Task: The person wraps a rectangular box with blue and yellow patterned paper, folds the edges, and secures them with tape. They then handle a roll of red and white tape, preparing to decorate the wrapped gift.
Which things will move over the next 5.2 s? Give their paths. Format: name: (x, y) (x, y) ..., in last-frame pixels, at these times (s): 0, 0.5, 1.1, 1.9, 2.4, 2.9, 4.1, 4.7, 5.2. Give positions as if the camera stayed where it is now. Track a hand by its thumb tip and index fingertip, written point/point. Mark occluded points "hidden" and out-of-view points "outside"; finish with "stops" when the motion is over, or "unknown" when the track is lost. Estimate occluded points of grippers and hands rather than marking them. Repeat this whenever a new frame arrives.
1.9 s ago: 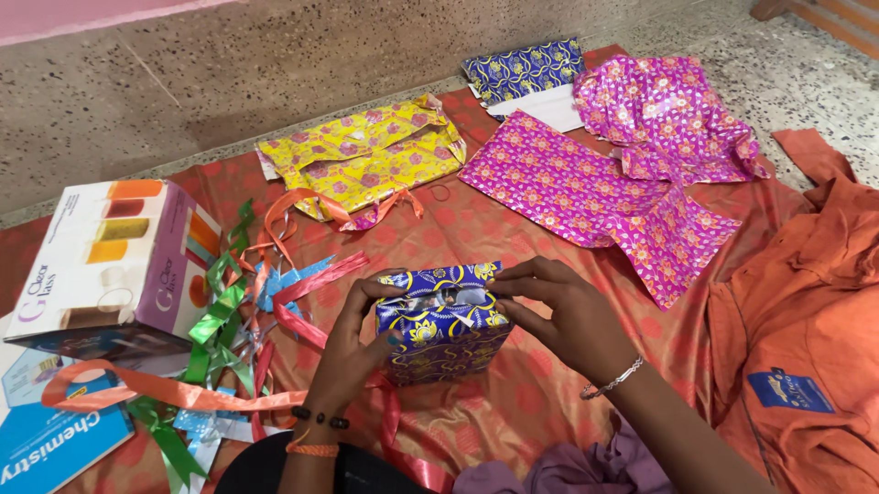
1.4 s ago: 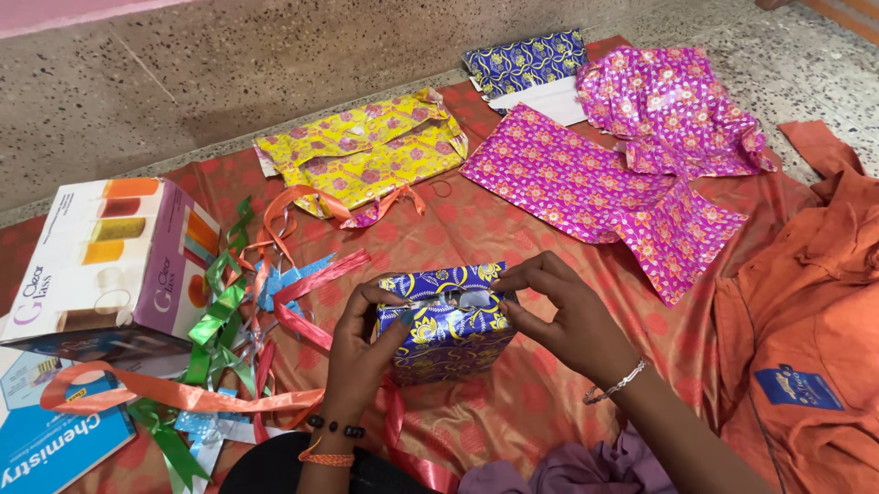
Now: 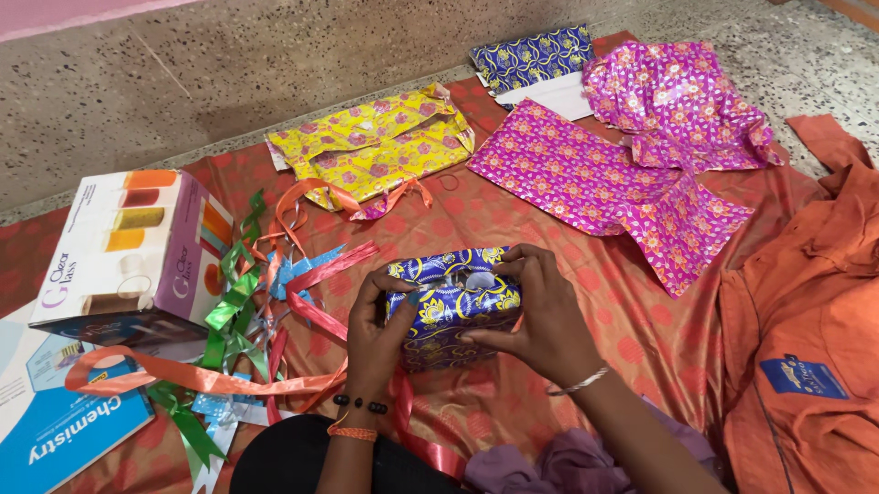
red and white tape roll: hidden hidden hidden (725, 331) (725, 331) (700, 335) (577, 387) (550, 402) (555, 408)
left hand: (416, 300)/(408, 290) (415, 299)/(407, 288) (420, 307)/(408, 288) (423, 312)/(410, 290) (342, 280)/(355, 277) (344, 304)/(374, 304) (497, 393)/(490, 376) (531, 408)/(529, 385) (524, 416)/(526, 397)
right hand: (468, 336)/(500, 269) (468, 327)/(501, 269) (467, 325)/(499, 267) (470, 323)/(507, 259) (607, 320)/(623, 284) (683, 345)/(696, 318) (585, 380)/(575, 355) (563, 408)/(555, 385) (568, 414)/(549, 395)

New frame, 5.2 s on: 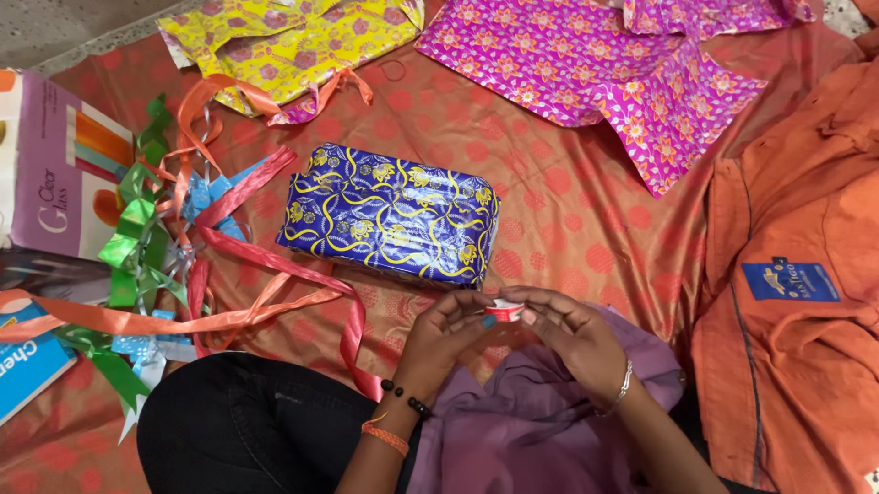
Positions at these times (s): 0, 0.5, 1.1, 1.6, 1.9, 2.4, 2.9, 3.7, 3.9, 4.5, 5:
red and white tape roll: (505, 312) (503, 319) (498, 321) (502, 324) (512, 324) (519, 325) (513, 326) (511, 330) (507, 326) (544, 322) (593, 350)
left hand: (483, 322)/(487, 303) (481, 314)/(491, 294) (487, 316)/(493, 293) (486, 313)/(493, 295) (497, 331)/(494, 307) (502, 335)/(509, 319) (498, 335)/(503, 323) (492, 329)/(500, 307) (491, 323)/(496, 302) (523, 343)/(525, 319) (581, 383)/(561, 340)
right hand: (529, 317)/(511, 300) (524, 327)/(507, 314) (510, 334)/(496, 334) (520, 336)/(508, 330) (539, 315)/(521, 306) (541, 305)/(515, 303) (534, 312)/(514, 309) (540, 317)/(522, 315) (533, 318)/(508, 310) (559, 346)/(533, 320) (587, 367)/(555, 327)

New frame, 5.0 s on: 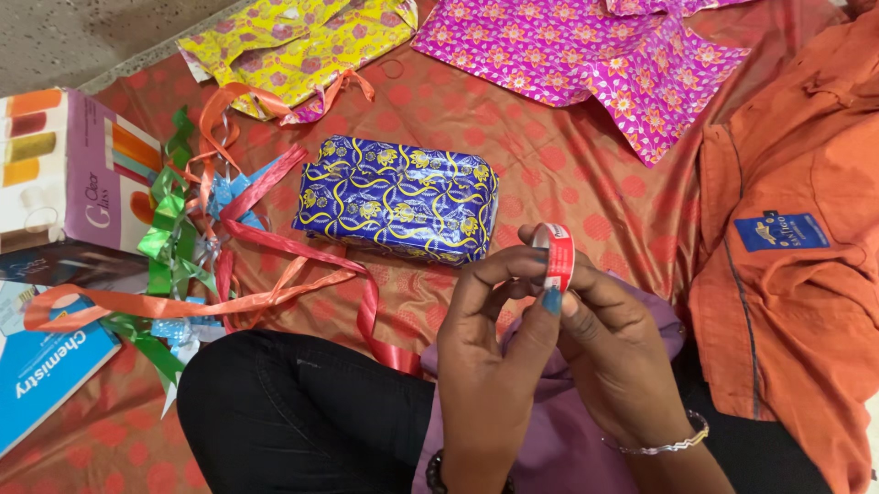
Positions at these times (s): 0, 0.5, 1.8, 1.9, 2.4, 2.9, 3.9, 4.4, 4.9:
red and white tape roll: (554, 258) (550, 258) (562, 287) (562, 286) (570, 277) (537, 260) (544, 259) stops
left hand: (555, 304)/(536, 268) (553, 302)/(506, 222) (569, 319)/(561, 295) (566, 318)/(563, 292) (563, 303)/(569, 277) (544, 271)/(543, 239) (540, 255)/(543, 227) stops
right hand: (566, 299)/(538, 269) (578, 295)/(548, 279) (586, 267)/(567, 270) (585, 266)/(566, 269) (602, 254)/(570, 264) (562, 287)/(544, 266) (549, 274)/(542, 261) stops

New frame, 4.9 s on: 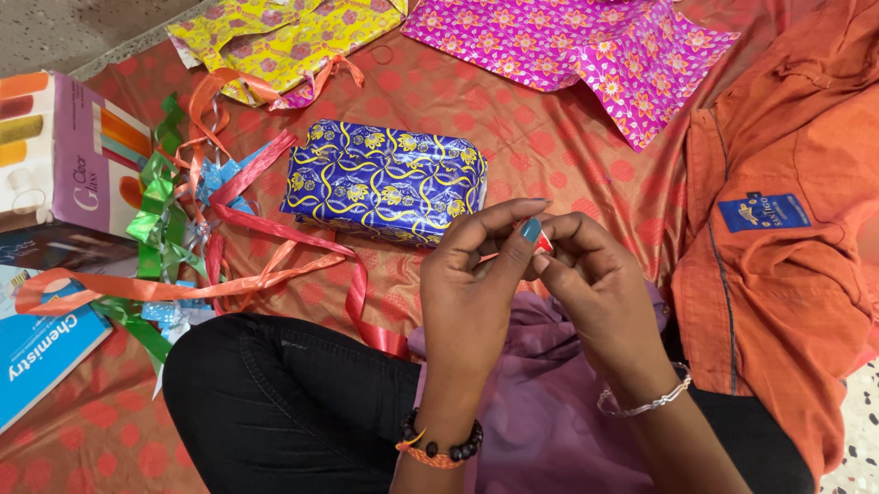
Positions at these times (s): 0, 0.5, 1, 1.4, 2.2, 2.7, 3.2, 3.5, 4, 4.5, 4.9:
red and white tape roll: (538, 240) (540, 241) (544, 241) (542, 241) (590, 230) (635, 226) (630, 237) (627, 250) (620, 250) (614, 250) (611, 250)
left hand: (530, 231)/(534, 205) (531, 227)/(537, 203) (537, 229)/(544, 206) (533, 228)/(541, 204) (554, 231)/(557, 207) (606, 289)/(592, 239) (617, 305)/(589, 244) (627, 308)/(609, 252) (618, 307)/(609, 266) (604, 302)/(599, 266) (610, 290)/(597, 262)
right hand: (537, 255)/(534, 241) (548, 261)/(536, 240) (545, 253)/(535, 241) (544, 251)/(533, 245) (633, 248)/(599, 220) (734, 229)/(642, 191) (734, 239)/(638, 197) (735, 236)/(630, 217) (717, 251)/(627, 228) (693, 260)/(629, 243) (682, 260)/(627, 245)

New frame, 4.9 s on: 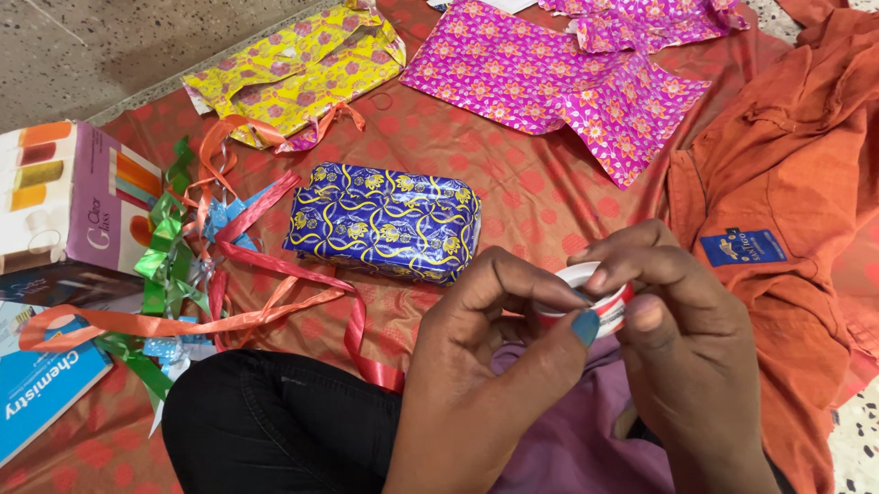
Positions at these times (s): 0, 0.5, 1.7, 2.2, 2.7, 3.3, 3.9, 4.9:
red and white tape roll: (584, 299) (596, 305) (555, 288) (566, 293) (568, 291) (578, 265) (599, 263) (603, 254)
left hand: (582, 336)/(571, 310) (588, 364)/(579, 318) (570, 337)/(562, 292) (578, 338)/(572, 296) (550, 304)/(547, 261) (578, 325)/(565, 285) (591, 314)/(583, 279) (596, 302)/(585, 270)
right hand: (645, 309)/(600, 292) (672, 308)/(601, 284) (608, 296)/(618, 256) (616, 276)/(609, 258) (611, 335)/(609, 295) (575, 322)/(601, 300) (582, 314)/(610, 310) (588, 314)/(616, 307)

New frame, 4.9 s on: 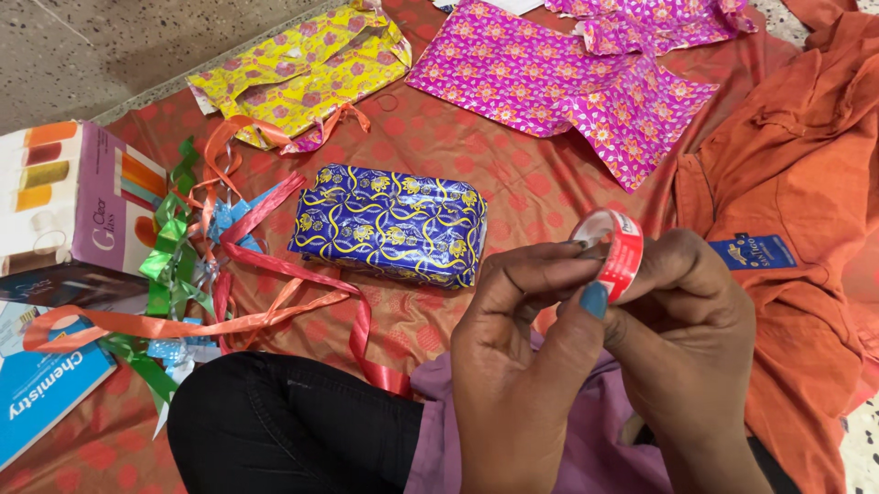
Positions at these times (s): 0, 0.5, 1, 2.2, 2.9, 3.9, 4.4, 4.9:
red and white tape roll: (608, 254) (616, 252) (612, 238) (565, 272) (566, 279) (565, 270) (566, 254) (564, 261)
left hand: (601, 303)/(590, 270) (602, 300)/(597, 268) (615, 295)/(588, 245) (566, 298)/(558, 233) (562, 299)/(571, 255) (556, 291)/(564, 232) (572, 300)/(550, 203) (589, 300)/(554, 216)
right hand: (593, 315)/(622, 307) (602, 309)/(627, 304) (606, 290)/(626, 278) (587, 294)/(589, 269) (590, 295)/(591, 269) (585, 291)/(591, 269) (580, 285)/(596, 264) (573, 302)/(606, 249)

